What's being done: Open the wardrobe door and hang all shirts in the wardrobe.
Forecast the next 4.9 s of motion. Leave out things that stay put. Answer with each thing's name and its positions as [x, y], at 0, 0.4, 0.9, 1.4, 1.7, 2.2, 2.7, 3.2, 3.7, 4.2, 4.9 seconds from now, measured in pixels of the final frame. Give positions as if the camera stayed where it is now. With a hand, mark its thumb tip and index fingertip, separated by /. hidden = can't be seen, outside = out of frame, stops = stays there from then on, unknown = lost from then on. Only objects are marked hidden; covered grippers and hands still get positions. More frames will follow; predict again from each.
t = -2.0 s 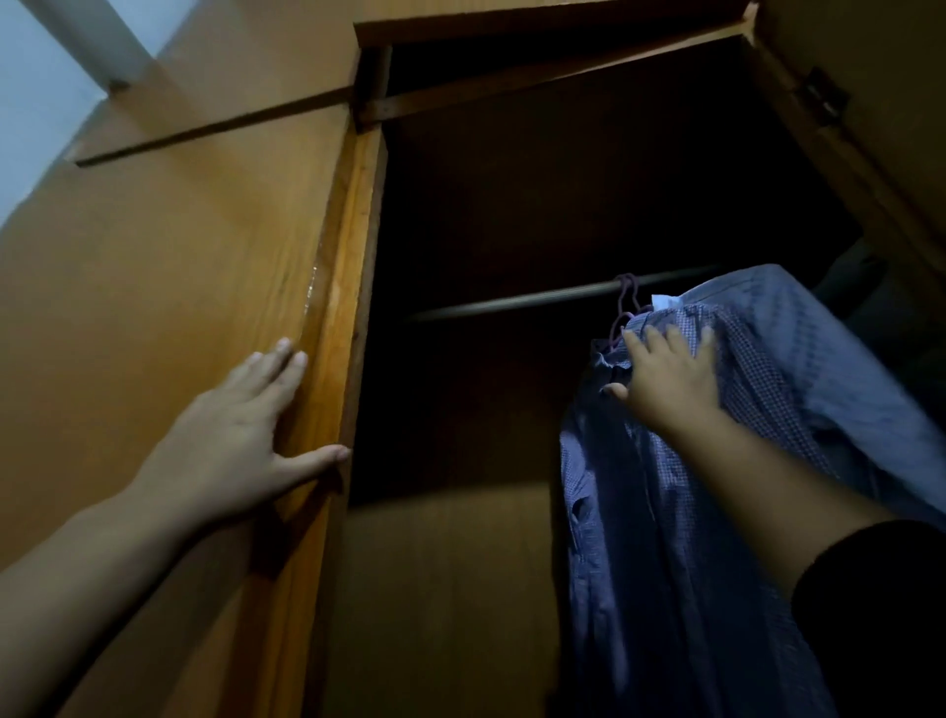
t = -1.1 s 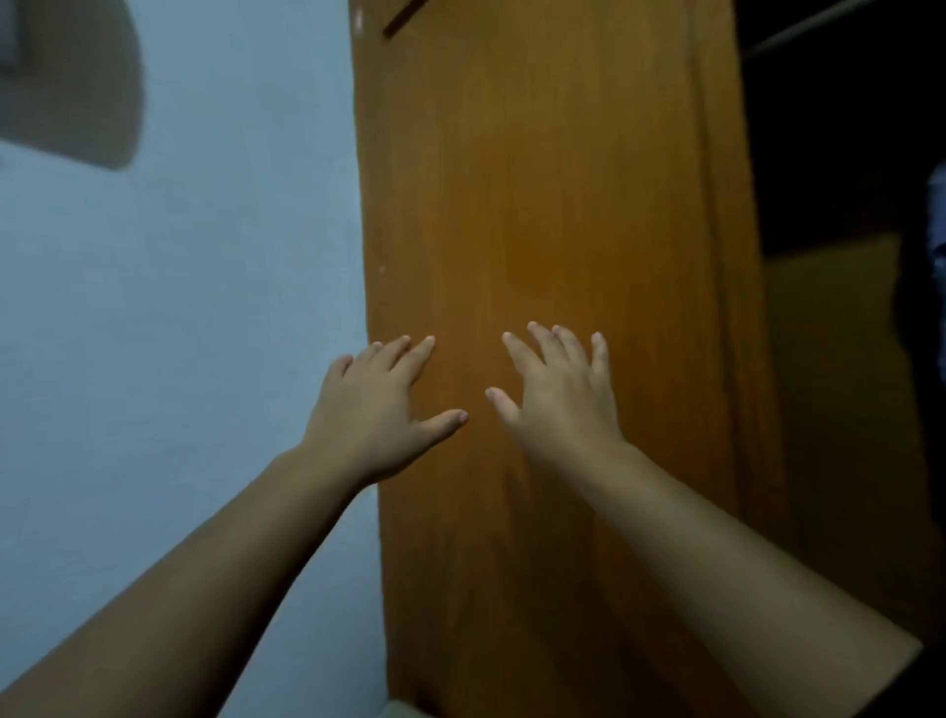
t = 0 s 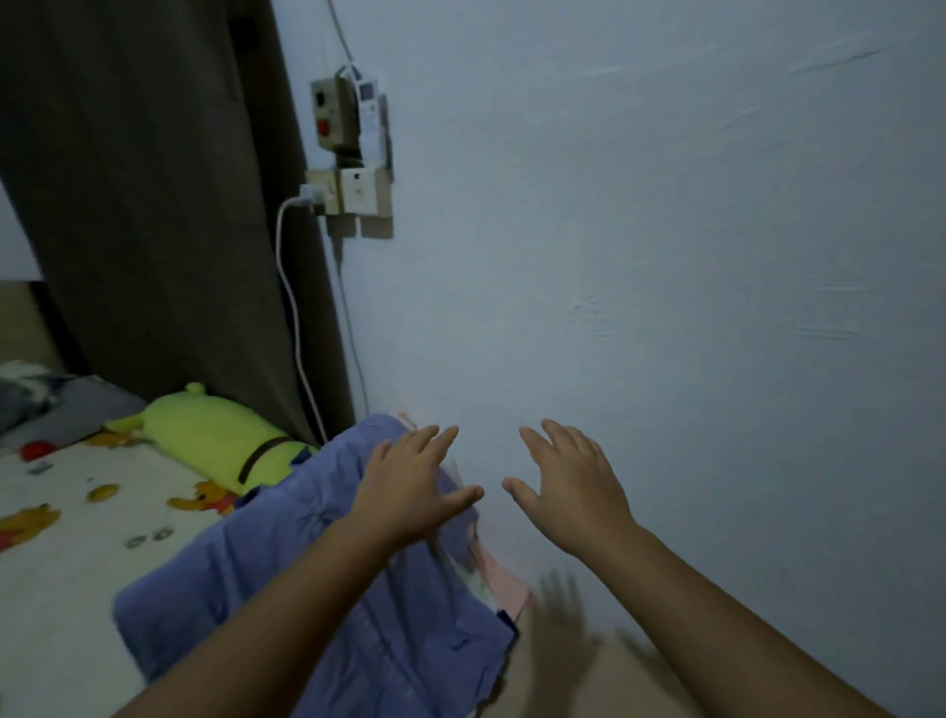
blue striped shirt on purple hanger: [362, 600] [362, 600] [352, 587] [357, 589] [334, 566] [324, 540] [348, 545] [369, 600] [365, 601] [337, 556] [332, 464]
white shirt with pink-trimmed collar on purple hanger: [480, 585] [480, 585] [480, 585] [480, 585] [480, 585] [480, 585] [480, 585] [480, 585] [345, 436] [240, 407] [108, 365]
left hand: [482, 480]/[455, 415] [298, 478]/[281, 440] [279, 471]/[249, 477] [280, 469]/[258, 481] [258, 446]/[223, 429] [260, 432]/[237, 383] [285, 415]/[273, 368] [265, 458]/[251, 471] [265, 484]/[243, 512] [221, 416]/[212, 427] [251, 347]/[219, 280]
right hand: [502, 468]/[521, 413] [316, 465]/[335, 426] [269, 454]/[284, 422] [279, 464]/[297, 436] [274, 446]/[292, 412] [265, 424]/[274, 361] [298, 425]/[309, 355] [296, 492]/[310, 419] [283, 492]/[292, 424] [274, 447]/[290, 380] [268, 357]/[298, 283]

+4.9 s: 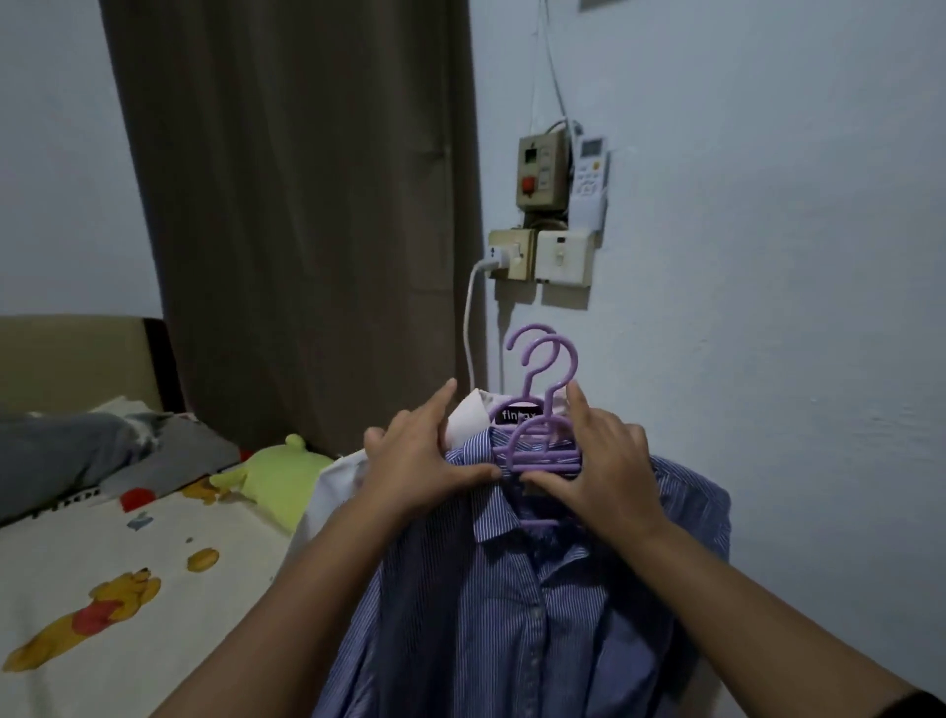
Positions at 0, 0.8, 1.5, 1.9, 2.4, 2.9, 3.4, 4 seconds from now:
blue striped shirt on purple hanger: [525, 592] outside hidden hidden hidden hidden hidden hidden
white shirt with pink-trimmed collar on purple hanger: [347, 489] [816, 382] outside hidden hidden hidden hidden hidden
left hand: [507, 466]/[455, 370] outside unknown
right hand: [519, 477]/[564, 383] outside unknown

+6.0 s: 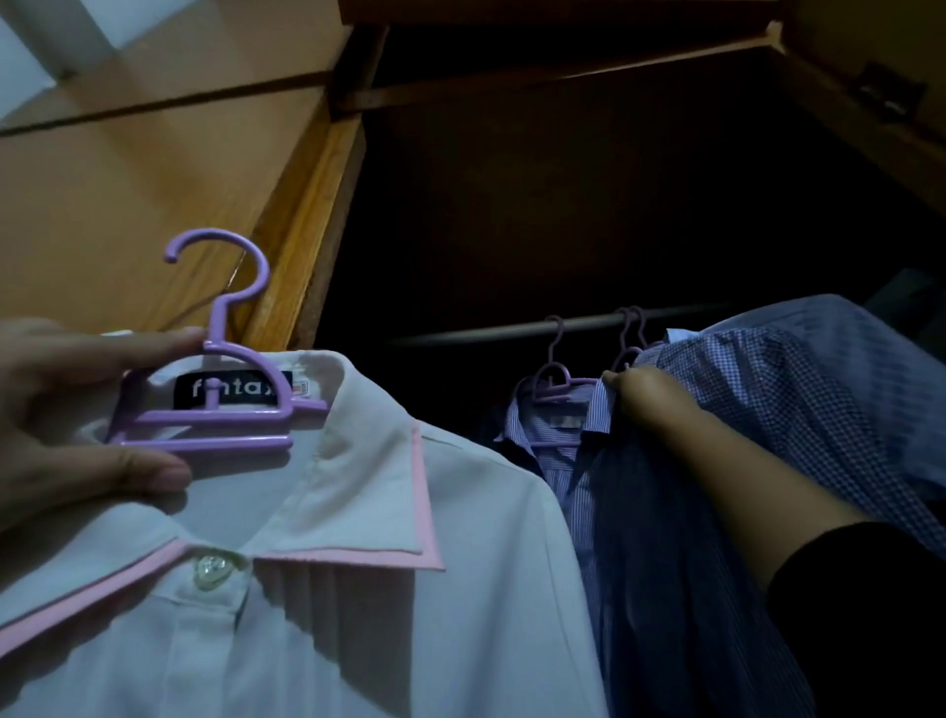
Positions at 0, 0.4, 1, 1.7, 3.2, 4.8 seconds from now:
blue striped shirt on purple hanger: hidden hidden [731, 603] [776, 401] stops
white shirt with pink-trimmed collar on purple hanger: hidden hidden outside outside [586, 671] hidden

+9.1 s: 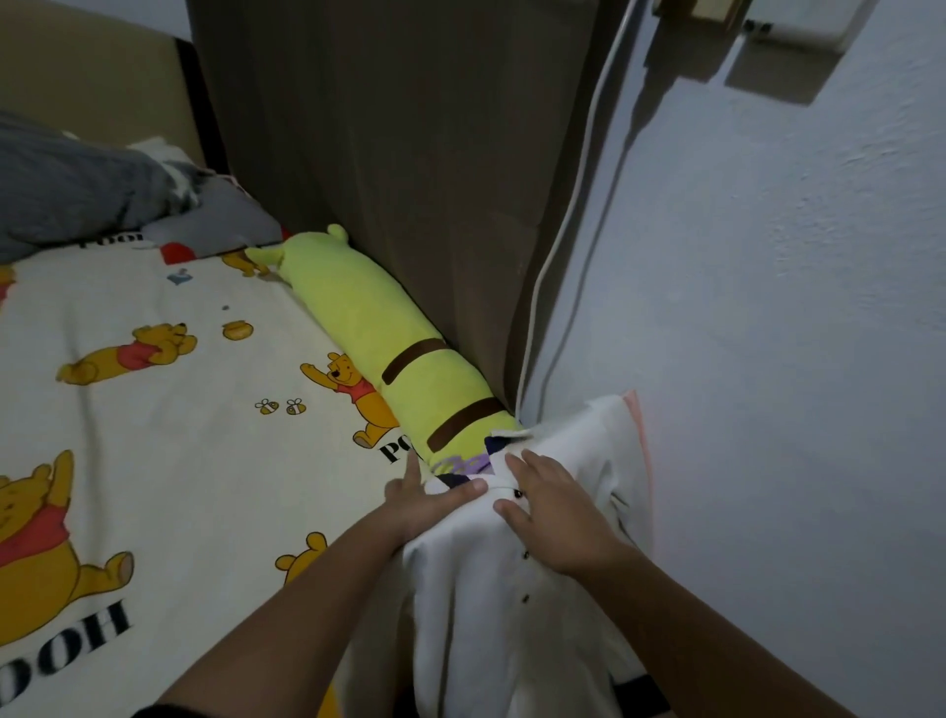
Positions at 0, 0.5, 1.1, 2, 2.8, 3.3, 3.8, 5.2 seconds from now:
white shirt with navy-trimmed collar on purple hanger: [510, 592] [522, 614] outside outside [560, 627] [543, 620] [554, 652] outside
pink shirt on purple hanger: [639, 437] [639, 437] [639, 437] [639, 437] [601, 443] [600, 440] [562, 407] [658, 248]
left hand: [486, 478]/[410, 448] [488, 474]/[413, 367] [596, 445]/[555, 302] [719, 509]/[683, 415] [466, 457]/[449, 480] [455, 439]/[438, 476] [450, 379]/[425, 367] outside
right hand: [496, 491]/[506, 444] [509, 415]/[520, 349] [562, 423]/[644, 289] [716, 497]/[749, 359] [530, 462]/[549, 380] [527, 459]/[548, 376] [540, 431]/[563, 337] outside

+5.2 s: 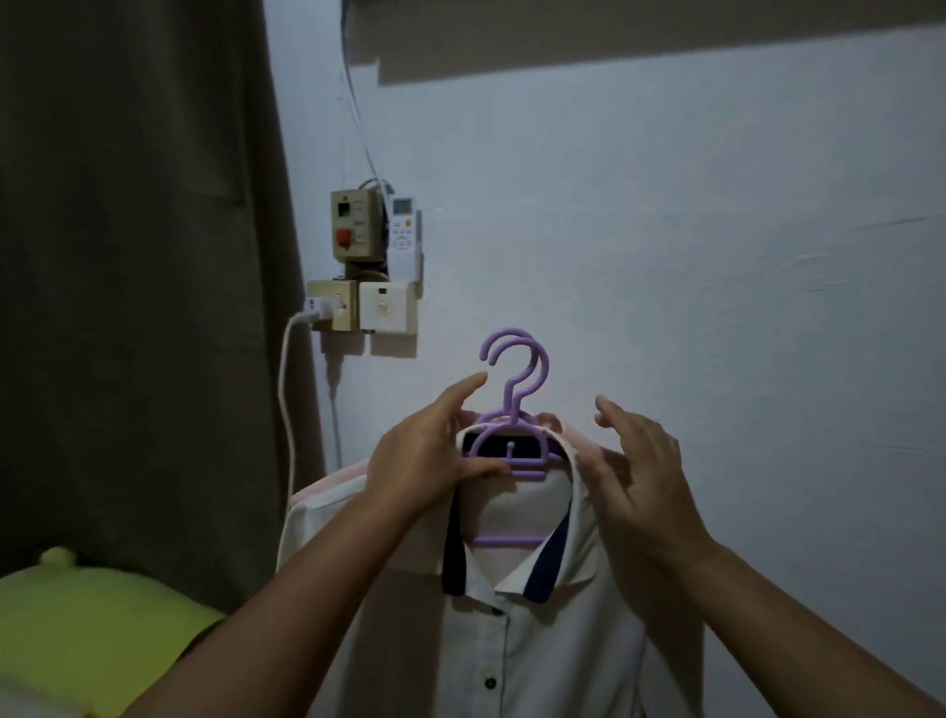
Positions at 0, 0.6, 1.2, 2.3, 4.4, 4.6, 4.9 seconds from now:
white shirt with navy-trimmed collar on purple hanger: [488, 614] outside hidden hidden hidden hidden hidden
pink shirt on purple hanger: [337, 481] [731, 356] hidden hidden hidden hidden hidden
left hand: [516, 465]/[486, 370] outside unknown
right hand: [583, 454]/[592, 400] outside unknown

